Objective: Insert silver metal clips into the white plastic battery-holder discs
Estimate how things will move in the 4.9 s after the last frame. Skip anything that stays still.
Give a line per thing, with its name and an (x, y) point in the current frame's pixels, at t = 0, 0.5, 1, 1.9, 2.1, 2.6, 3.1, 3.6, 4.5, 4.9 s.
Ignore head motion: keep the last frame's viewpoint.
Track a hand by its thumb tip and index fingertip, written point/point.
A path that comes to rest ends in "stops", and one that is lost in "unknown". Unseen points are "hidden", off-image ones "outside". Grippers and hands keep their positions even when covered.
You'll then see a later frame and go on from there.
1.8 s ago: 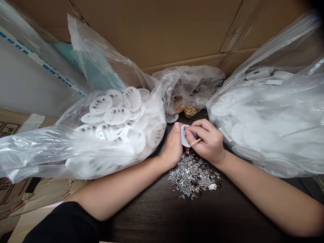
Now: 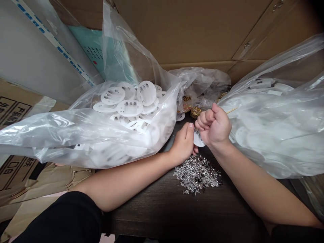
thin wooden stick: (228, 113) (226, 113) (235, 119) (235, 119) (237, 120) (236, 119) (217, 121) (213, 127) (209, 134) (208, 137)
left hand: (195, 123)/(196, 133) (196, 123)/(197, 133) (196, 122)/(198, 132) (196, 123)/(198, 132) (196, 122)/(198, 133) (196, 121)/(198, 131) (194, 122)/(196, 128) (200, 124)/(197, 126) stops
right hand: (215, 100)/(215, 122) (212, 102)/(212, 124) (226, 106)/(218, 128) (219, 109)/(218, 129) (225, 108)/(219, 129) (225, 104)/(218, 128) (202, 116)/(201, 122) (199, 122)/(198, 130) (202, 126)/(200, 132) (201, 127)/(199, 130)

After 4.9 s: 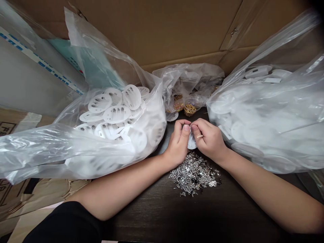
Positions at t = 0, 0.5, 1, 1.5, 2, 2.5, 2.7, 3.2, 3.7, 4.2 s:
white plastic battery-holder disc: (192, 139) (192, 139) (192, 137) (187, 130) (190, 129) (189, 131) (189, 131) (186, 132) (186, 133) (190, 131)
thin wooden stick: (200, 136) (201, 135) (209, 131) hidden hidden hidden hidden hidden hidden hidden
left hand: (187, 125)/(190, 125) (186, 124)/(189, 125) (185, 124)/(189, 125) (186, 121)/(185, 123) (191, 123)/(187, 125) (192, 123)/(187, 126) (191, 122)/(187, 126) (190, 123)/(185, 131) (191, 125)/(184, 131) (192, 125)/(187, 129)
right hand: (192, 127)/(191, 130) (192, 127)/(192, 133) (196, 124)/(191, 130) (197, 122)/(194, 120) (194, 125)/(193, 127) (193, 124)/(192, 127) (194, 124)/(192, 128) (192, 126)/(190, 129) (190, 127)/(189, 130) (193, 122)/(192, 126)

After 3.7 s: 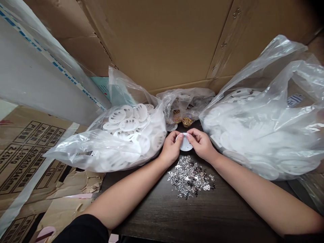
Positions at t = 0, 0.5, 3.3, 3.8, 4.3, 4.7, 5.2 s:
white plastic battery-holder disc: (185, 142) (188, 140) (135, 116) stops
right hand: (186, 136)/(186, 138) (188, 132)/(188, 136) (191, 100)/(193, 103) (254, 119)/(259, 112) (238, 121)/(252, 113) (254, 115)/(273, 108) (274, 109)/(286, 115)

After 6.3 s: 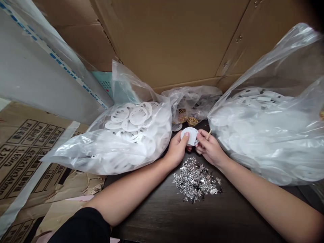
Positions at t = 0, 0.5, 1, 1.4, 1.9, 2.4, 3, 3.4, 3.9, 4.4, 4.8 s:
thin wooden stick: (209, 135) (214, 132) (210, 138) (208, 142) (218, 137) (215, 141) (217, 139) (214, 141) (212, 143) (195, 167) (191, 168)
left hand: (190, 132)/(194, 135) (194, 134)/(189, 132) (188, 131)/(197, 139) (189, 131)/(193, 149) (190, 135)/(195, 135) (189, 132)/(194, 141) (196, 137)/(193, 135) (196, 143)/(195, 136) (191, 133)/(194, 136) (180, 128)/(189, 133) (181, 128)/(189, 133)
right hand: (197, 134)/(197, 139) (200, 133)/(199, 136) (194, 140)/(192, 138) (195, 141)/(196, 132) (200, 133)/(201, 136) (200, 135)/(198, 135) (200, 134)/(200, 127) (199, 136)/(198, 132) (200, 137)/(204, 139) (193, 164)/(193, 163) (193, 167)/(193, 165)

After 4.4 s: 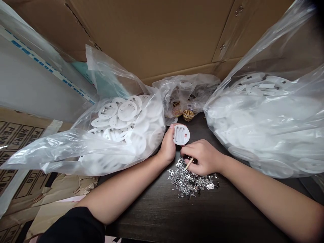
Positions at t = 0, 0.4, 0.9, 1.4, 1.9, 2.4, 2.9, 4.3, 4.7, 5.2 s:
white plastic battery-holder disc: (181, 134) (181, 134) (181, 134) (181, 134) (182, 136) (183, 136) (183, 136) (185, 138) stops
thin wooden stick: (189, 163) (186, 164) (186, 164) (191, 160) (204, 147) (201, 144) (206, 144) (205, 143) stops
small silver metal clip: hidden hidden hidden (181, 156) (188, 136) (189, 133) (191, 131) (188, 133) stops
left hand: (173, 123)/(183, 128) (173, 123)/(183, 128) (173, 123)/(183, 128) (171, 124)/(182, 127) (175, 124)/(186, 129) (176, 125)/(186, 129) (175, 124)/(186, 129) (180, 127)/(189, 132) stops
right hand: (187, 160)/(188, 159) (187, 163)/(188, 161) (190, 163)/(188, 163) (189, 157)/(183, 158) (193, 139)/(188, 137) (191, 136)/(190, 134) (193, 134)/(193, 131) (191, 135)/(190, 131) stops

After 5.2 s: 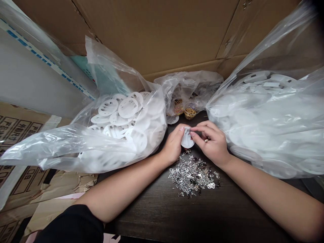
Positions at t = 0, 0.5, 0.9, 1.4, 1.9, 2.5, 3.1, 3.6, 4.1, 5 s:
thin wooden stick: (206, 140) (203, 142) (197, 147) (203, 145) (210, 143) (207, 143) (208, 140) (211, 103) (212, 107) (218, 109)
left hand: (184, 126)/(191, 132) (181, 124)/(191, 131) (176, 121)/(188, 129) (176, 122)/(188, 129) (178, 122)/(191, 129) (177, 122)/(190, 129) (184, 126)/(190, 130) (178, 121)/(189, 129) stops
right hand: (193, 134)/(191, 131) (192, 134)/(190, 131) (190, 138)/(186, 129) (194, 135)/(189, 131) (198, 132)/(191, 132) (196, 134)/(189, 131) (195, 132)/(193, 127) (211, 93)/(203, 117) (198, 103)/(206, 120) (201, 107)/(208, 122)

